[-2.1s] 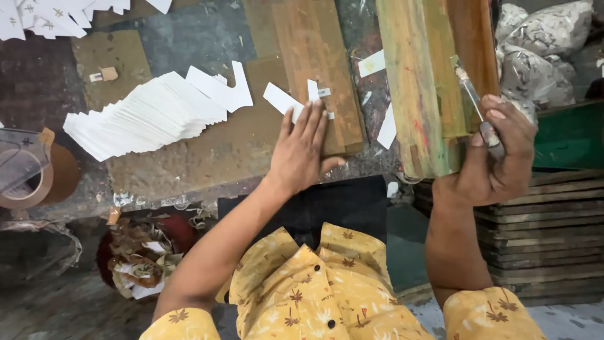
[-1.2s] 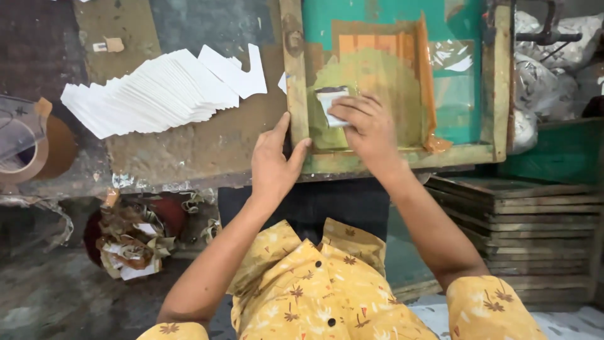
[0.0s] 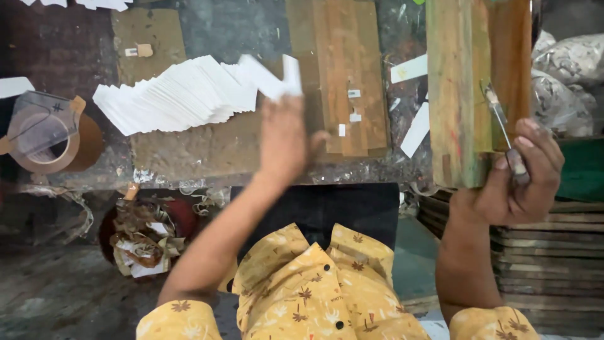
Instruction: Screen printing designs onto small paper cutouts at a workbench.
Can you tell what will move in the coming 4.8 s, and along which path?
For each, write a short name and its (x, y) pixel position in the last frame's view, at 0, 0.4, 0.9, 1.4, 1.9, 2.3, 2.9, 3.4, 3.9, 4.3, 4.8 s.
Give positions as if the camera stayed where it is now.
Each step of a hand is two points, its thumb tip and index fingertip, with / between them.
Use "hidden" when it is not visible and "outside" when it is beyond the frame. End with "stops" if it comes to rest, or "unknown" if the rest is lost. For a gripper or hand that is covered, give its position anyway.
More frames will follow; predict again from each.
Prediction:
wooden screen printing frame with green mesh: (477, 71) (488, 79) (407, 66) (399, 59) (424, 70) (484, 79) (480, 79) (457, 80) (396, 66) (395, 55) (439, 50)
small white squeegee: (503, 130) (530, 123) (379, 131) (336, 121) (427, 133) (524, 132) (516, 123) (471, 124) (341, 127) (343, 149) (472, 132)
white V-shaped paper cutout: (276, 83) (320, 99) (282, 98) (282, 98) (282, 98) (208, 33) hidden hidden hidden hidden hidden
white V-shaped paper cutout: hidden hidden hidden hidden hidden hidden (310, 99) (286, 92) (286, 92) (286, 92) (308, 105)
left hand: (328, 136)/(296, 94) (365, 151)/(343, 101) (328, 143)/(313, 98) (313, 147)/(290, 118) (317, 124)/(311, 98) (239, 64)/(210, 46) (349, 143)/(330, 101) (359, 161)/(338, 110) (314, 146)/(287, 118) (316, 144)/(291, 115) (291, 98)/(280, 82)
right hand: (508, 156)/(522, 140) (537, 154)/(546, 140) (394, 153)/(384, 136) (351, 141)/(334, 127) (427, 150)/(434, 145) (527, 168)/(535, 148) (521, 155)/(531, 139) (478, 141)/(485, 125) (357, 139)/(343, 124) (359, 169)/(344, 152) (481, 154)/(487, 145)

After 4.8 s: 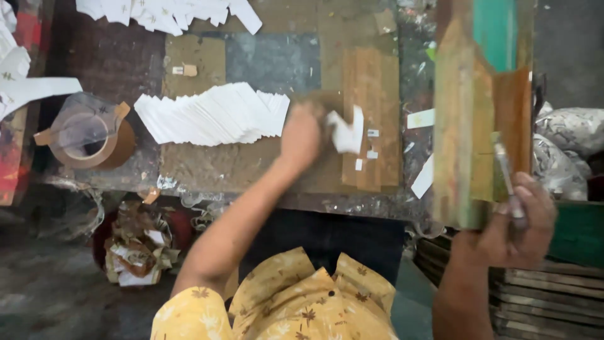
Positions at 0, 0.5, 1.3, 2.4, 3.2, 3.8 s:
wooden screen printing frame with green mesh: (483, 104) (505, 122) (486, 119) (461, 108) (502, 119) (508, 127)
small white squeegee: (507, 179) (532, 165) (495, 165) (451, 167) (531, 168) (539, 168)
white V-shaped paper cutout: hidden (318, 125) (359, 129) (359, 129) hidden hidden
left hand: (329, 125)/(322, 109) (363, 181)/(336, 140) (389, 176)/(379, 129) (363, 147)/(357, 115) (351, 170)/(324, 131) (377, 177)/(362, 135)
right hand: (514, 200)/(520, 193) (535, 199)/(543, 184) (502, 173)/(505, 166) (455, 190)/(457, 174) (531, 196)/(545, 180) (542, 196)/(555, 181)

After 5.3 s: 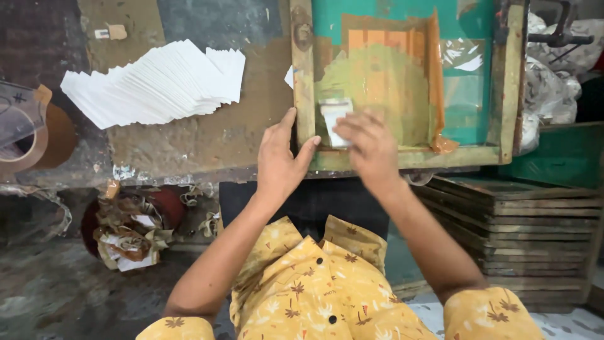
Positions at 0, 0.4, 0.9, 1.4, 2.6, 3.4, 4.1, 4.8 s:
wooden screen printing frame with green mesh: (406, 59) (423, 63) (492, 78) (485, 80) (405, 56) (488, 78) (487, 76) (402, 59)
small white squeegee: (337, 122) (392, 134) (532, 128) (521, 125) (335, 119) (526, 131) (520, 123) (356, 151)
white V-shaped paper cutout: hidden hidden hidden (301, 94) (287, 77) (243, 25) hidden hidden
white V-shaped paper cutout: hidden hidden hidden hidden hidden hidden (302, 86) (286, 80)
left hand: (316, 140)/(290, 108) (330, 134)/(327, 100) (248, 74)/(205, 48) (349, 145)/(327, 99) (314, 141)/(289, 111) (247, 47)/(220, 32) (352, 134)/(331, 87) (316, 138)/(294, 112)
right hand: (350, 145)/(335, 128) (409, 149)/(403, 137) (529, 166)/(545, 148) (524, 155)/(542, 136) (352, 141)/(337, 125) (509, 163)/(526, 157) (523, 155)/(538, 133) (373, 167)/(360, 151)

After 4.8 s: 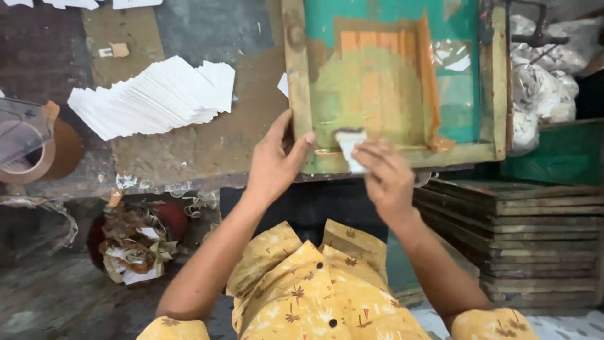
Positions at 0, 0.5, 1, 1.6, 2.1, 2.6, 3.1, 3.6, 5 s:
wooden screen printing frame with green mesh: (396, 59) (398, 54) (435, 69) (465, 74) (471, 70) (475, 78) (396, 56) (395, 54) (481, 72)
small white squeegee: (353, 150) (332, 131) (448, 127) (498, 121) (505, 115) (511, 118) (349, 149) (332, 141) (523, 114)
white V-shaped paper cutout: (284, 85) (284, 85) (316, 104) hidden hidden hidden hidden hidden hidden
white V-shaped paper cutout: hidden hidden hidden hidden (296, 99) (317, 96) (282, 82) (282, 82) hidden
left hand: (313, 137)/(292, 112) (312, 141)/(286, 110) (305, 100)/(291, 70) (302, 138)/(261, 106) (345, 158)/(311, 115) (365, 159)/(346, 108) (312, 133)/(293, 109) (311, 142)/(289, 111) (346, 137)/(331, 96)
right hand: (370, 166)/(357, 151) (347, 153)/(330, 140) (447, 150)/(451, 139) (503, 151)/(517, 131) (505, 148)/(521, 126) (514, 150)/(533, 129) (368, 164)/(354, 146) (349, 163)/(331, 147) (524, 146)/(541, 124)

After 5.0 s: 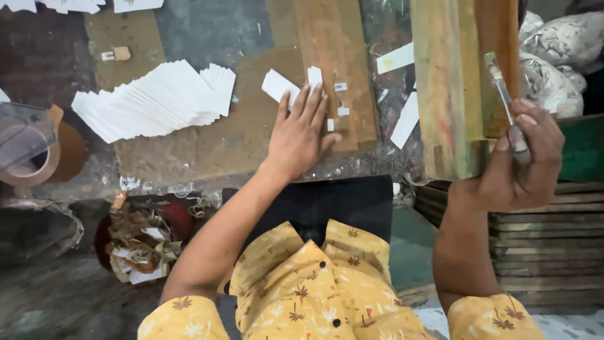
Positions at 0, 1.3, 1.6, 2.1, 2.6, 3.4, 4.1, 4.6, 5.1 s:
wooden screen printing frame with green mesh: (464, 66) (473, 77) (413, 63) (374, 61) (376, 72) (448, 108) (382, 88) (377, 82) (396, 94)
small white squeegee: (507, 106) (513, 113) (408, 114) (340, 61) (365, 134) (473, 126) (346, 140) (318, 119) (390, 135)
white V-shaped paper cutout: (294, 92) (311, 100) (277, 91) (277, 91) (277, 91) (303, 111) (275, 99) stops
left hand: (339, 136)/(323, 96) (362, 161)/(342, 110) (319, 133)/(304, 91) (292, 127)/(277, 105) (300, 132)/(280, 109) (333, 135)/(319, 95) (299, 141)/(292, 114) (294, 148)/(274, 124) (298, 124)/(293, 106)
right hand: (510, 138)/(525, 116) (520, 141)/(536, 120) (413, 131)/(414, 118) (344, 64)/(351, 54) (362, 145)/(364, 125) (476, 149)/(469, 138) (363, 161)/(352, 144) (331, 135)/(315, 126) (401, 160)/(398, 141)

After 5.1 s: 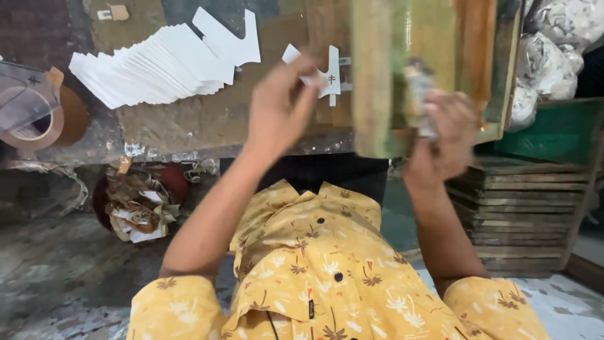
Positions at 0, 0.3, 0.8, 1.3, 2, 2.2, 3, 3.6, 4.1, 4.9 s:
wooden screen printing frame with green mesh: (432, 52) (480, 58) (500, 60) (496, 62) (405, 44) (400, 37) (499, 61) (500, 58) (451, 43) (397, 37)
small white squeegee: (421, 97) (511, 101) (537, 82) (526, 85) (341, 86) (336, 112) (532, 92) (533, 81) (437, 82) (333, 112)
white V-shaped paper cutout: (319, 77) (319, 64) hidden hidden hidden hidden hidden hidden hidden hidden
white V-shaped paper cutout: (233, 43) (233, 43) (315, 69) (325, 72) (289, 56) (289, 56) hidden hidden hidden hidden
white V-shaped paper cutout: hidden hidden hidden hidden hidden hidden hidden (309, 61) (331, 62) (331, 62)
left hand: (320, 85)/(314, 65) (302, 55)/(290, 32) (356, 131)/(334, 86) (365, 139)/(352, 91) (315, 113)/(292, 87) (314, 112)/(287, 84) (238, 44)/(203, 25) (351, 110)/(335, 65) (350, 97)/(334, 50) (312, 109)/(285, 79)
right hand: (429, 125)/(431, 104) (514, 134)/(518, 118) (533, 121)/(552, 99) (525, 119)/(544, 97) (354, 104)/(340, 93) (349, 133)/(333, 119) (533, 126)/(548, 108) (538, 115)/(551, 95) (442, 102)/(448, 85) (349, 133)/(333, 119)

